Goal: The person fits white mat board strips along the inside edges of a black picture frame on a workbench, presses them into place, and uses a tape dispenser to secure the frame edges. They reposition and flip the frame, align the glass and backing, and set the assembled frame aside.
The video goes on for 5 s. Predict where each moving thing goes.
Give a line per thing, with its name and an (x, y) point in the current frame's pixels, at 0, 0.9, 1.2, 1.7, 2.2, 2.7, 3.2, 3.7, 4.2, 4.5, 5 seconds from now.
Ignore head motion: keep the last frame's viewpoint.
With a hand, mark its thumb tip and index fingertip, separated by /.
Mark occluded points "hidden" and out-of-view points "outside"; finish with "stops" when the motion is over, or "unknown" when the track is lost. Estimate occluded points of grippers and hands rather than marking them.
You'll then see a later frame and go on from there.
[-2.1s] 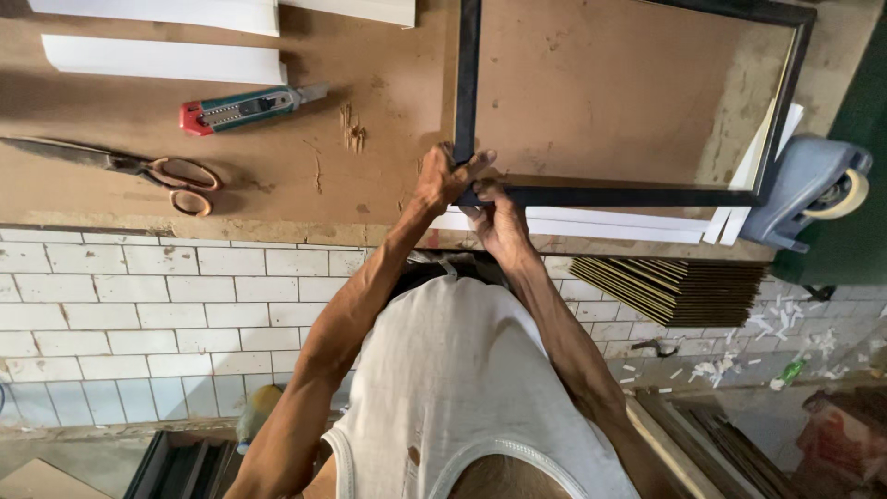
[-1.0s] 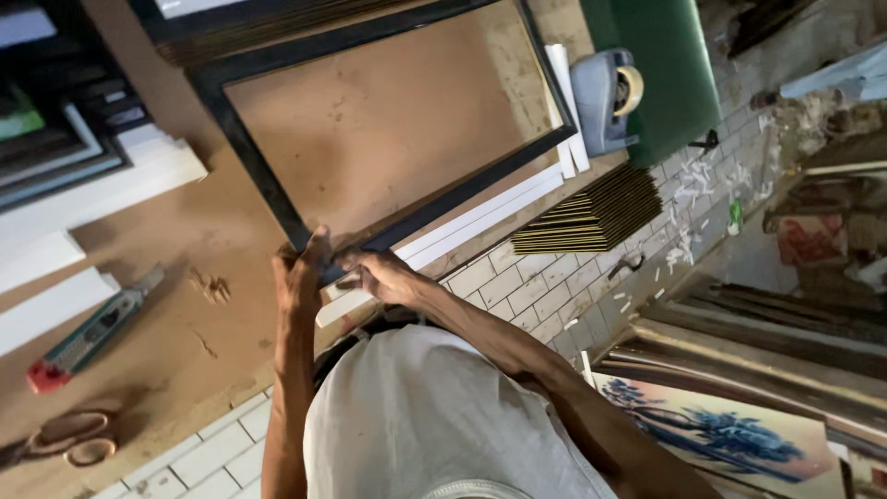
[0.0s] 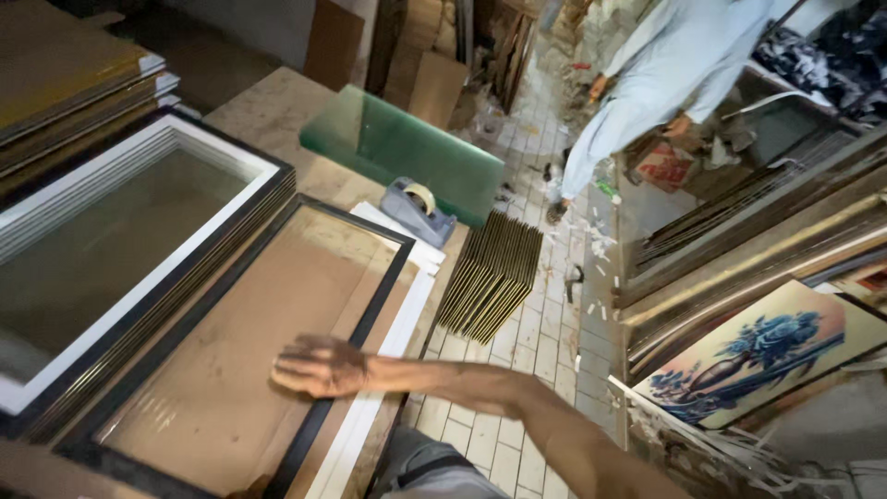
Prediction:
black picture frame with glass: (249, 360) (271, 342) (269, 343) (268, 344) (269, 347) (268, 344) (261, 351) (261, 351) (262, 339) stops
left hand: (236, 450)/(249, 452) outside/(233, 487) outside/(235, 490) outside/(232, 495) outside outside outside outside outside outside outside
right hand: (297, 377)/(275, 372) (418, 207)/(429, 215) (379, 263)/(372, 264) (357, 279)/(353, 282) (360, 281)/(354, 285) (359, 281)/(352, 291) (384, 305)/(385, 306) (394, 273)/(400, 266) (398, 256)/(390, 247) (392, 260)/(380, 244) (384, 257)/(378, 249)

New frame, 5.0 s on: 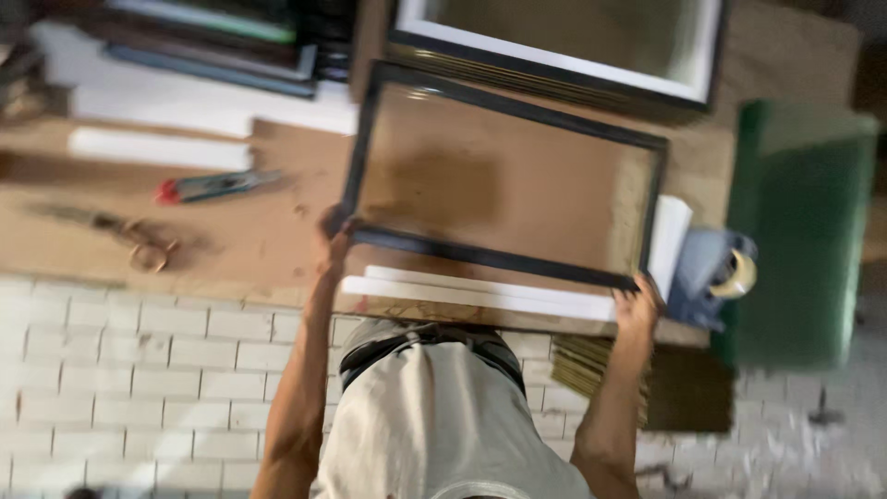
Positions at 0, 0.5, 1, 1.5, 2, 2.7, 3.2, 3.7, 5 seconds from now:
black picture frame with glass: (506, 176) (491, 184) (473, 189) (492, 183) (493, 189) (481, 198) (486, 201) (478, 211) (470, 202)
left hand: (356, 207)/(348, 197) (351, 217)/(335, 201) (486, 296)/(487, 289) (587, 288)/(581, 282) (585, 285)/(580, 281) (603, 298)/(592, 291) (604, 297)/(589, 285) (606, 298)/(587, 285) (592, 308)/(585, 302)
right hand: (639, 262)/(645, 252) (624, 286)/(629, 268) (610, 290)/(624, 273) (603, 300)/(600, 289) (613, 302)/(607, 290) (622, 294)/(616, 287) (612, 283)/(605, 279) (622, 251)/(602, 263) (602, 299)/(593, 294)

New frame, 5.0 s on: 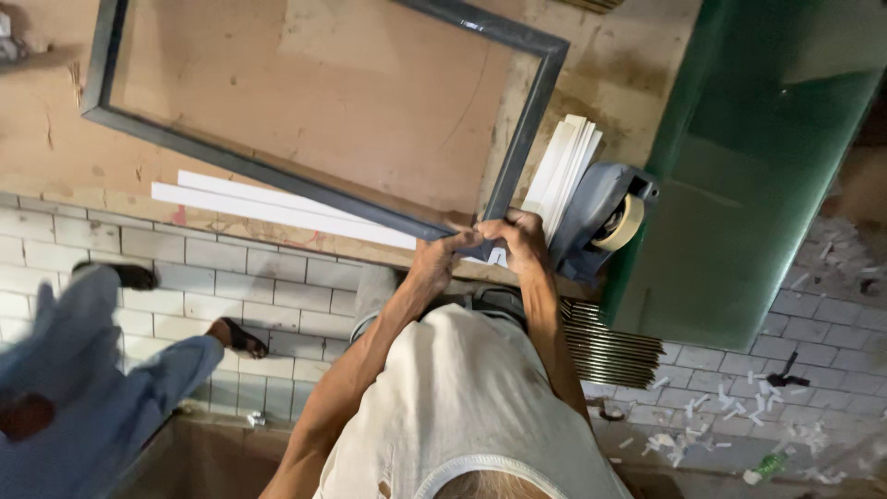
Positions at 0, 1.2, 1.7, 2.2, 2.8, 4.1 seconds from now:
black picture frame with glass: (326, 97) (304, 132) (302, 142) (314, 145) (321, 143) (338, 128)
left hand: (472, 239)/(468, 231) (462, 248)/(459, 239) (454, 256)/(451, 249) (452, 261)/(446, 257) (452, 257)/(447, 250) (455, 249)/(448, 242)
right hand: (489, 230)/(483, 223) (481, 241)/(478, 230) (483, 245)/(482, 237) (470, 253)/(470, 242) (471, 250)/(472, 235) (474, 244)/(477, 233)

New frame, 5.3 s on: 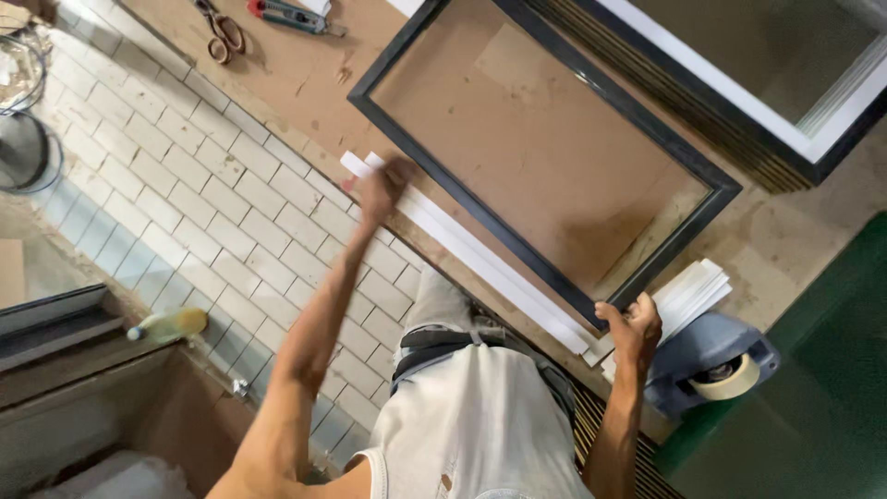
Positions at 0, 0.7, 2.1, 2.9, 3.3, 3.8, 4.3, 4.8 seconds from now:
black picture frame with glass: (541, 152) (519, 121) (525, 121) (523, 121) (514, 141) stops
left hand: (414, 169)/(420, 160) (382, 113)/(365, 96) (411, 82)/(452, 8) (401, 92)/(392, 58) (389, 86)/(391, 56) (380, 49)/(365, 16) (384, 42)/(368, 11) (408, 141)/(414, 122)
right hand: (596, 304)/(621, 305) (610, 305)/(652, 290) (665, 249)/(726, 181) (561, 283)/(610, 280) (611, 184)/(681, 175) (402, 41)/outside (402, 167)/(414, 122) (583, 343)/(604, 331)

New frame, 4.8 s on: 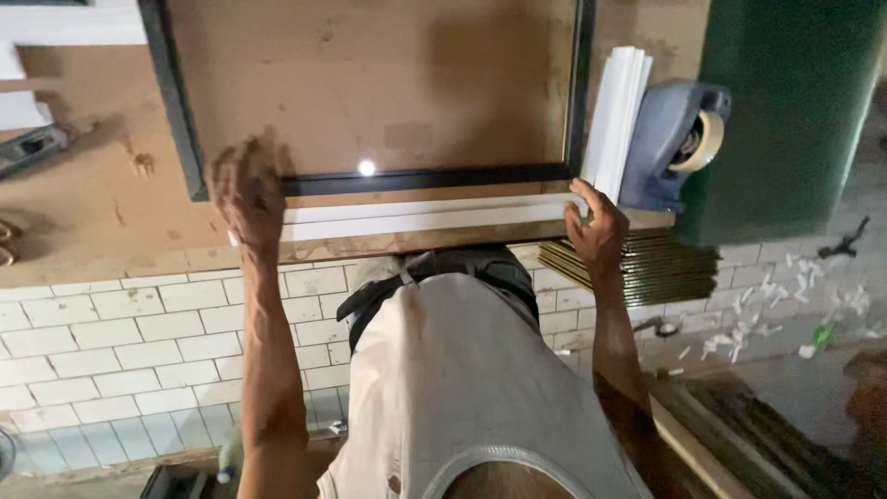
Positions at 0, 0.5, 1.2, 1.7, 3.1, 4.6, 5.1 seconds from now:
long white mat strip: (416, 208) (415, 213) (402, 224) (411, 159) (383, 166) stops
long white mat strip: hidden hidden hidden (420, 206) (408, 211) outside (409, 18)
left hand: (268, 165)/(255, 144) (401, 239)/(399, 218) (396, 236)/(392, 216) (309, 168)/(307, 153) (316, 214)/(307, 199) (433, 196)/(437, 184) (216, 26)/outside
right hand: (566, 202)/(575, 178) (524, 224)/(523, 206) (540, 227)/(542, 212) (545, 154)/(540, 140) (535, 211)/(536, 196) (537, 71)/(549, 54) outside

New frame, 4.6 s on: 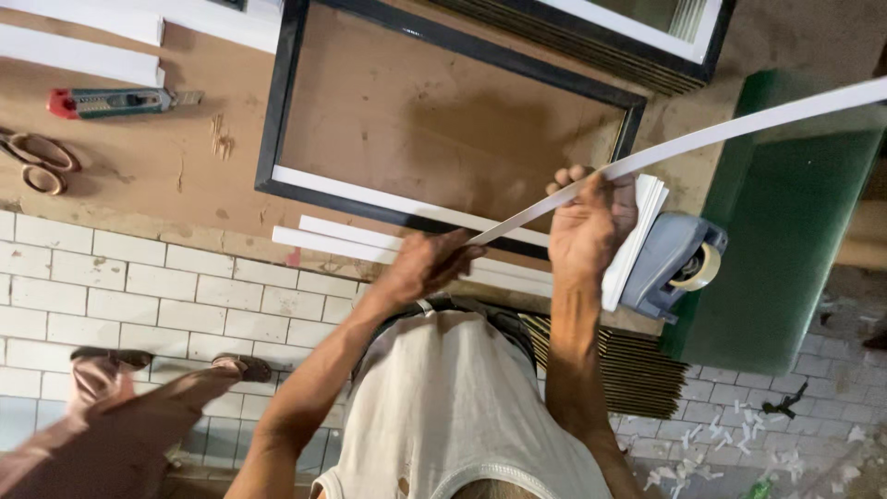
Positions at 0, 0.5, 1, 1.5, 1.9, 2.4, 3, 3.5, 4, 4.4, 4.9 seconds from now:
long white mat strip: (665, 150) (485, 108) (474, 76) (456, 70) (465, 66) stops
short white mat strip: hidden hidden hidden hidden hidden (616, 249) (612, 248) (588, 185) (591, 184) (591, 186) (655, 168)
left hand: (473, 255)/(478, 246) (332, 65)/(325, 33) (368, 41)/(332, 2) (379, 45)/(318, 4) (393, 56)/(349, 2) (472, 171)/(469, 138) (485, 182)/(486, 156) (579, 178)/(592, 132) (600, 181)/(617, 138) (599, 184)/(618, 136) (620, 222)/(657, 176)
right hand: (597, 183)/(607, 172) (627, 136)/(633, 130) (597, 112)/(598, 109) (615, 216)/(619, 208) (623, 311)/(632, 304) (576, 297)/(592, 301) (595, 307)/(600, 305) (573, 248)/(571, 246) (616, 299)/(626, 290) (661, 319)/(651, 314) (655, 311)/(653, 303)

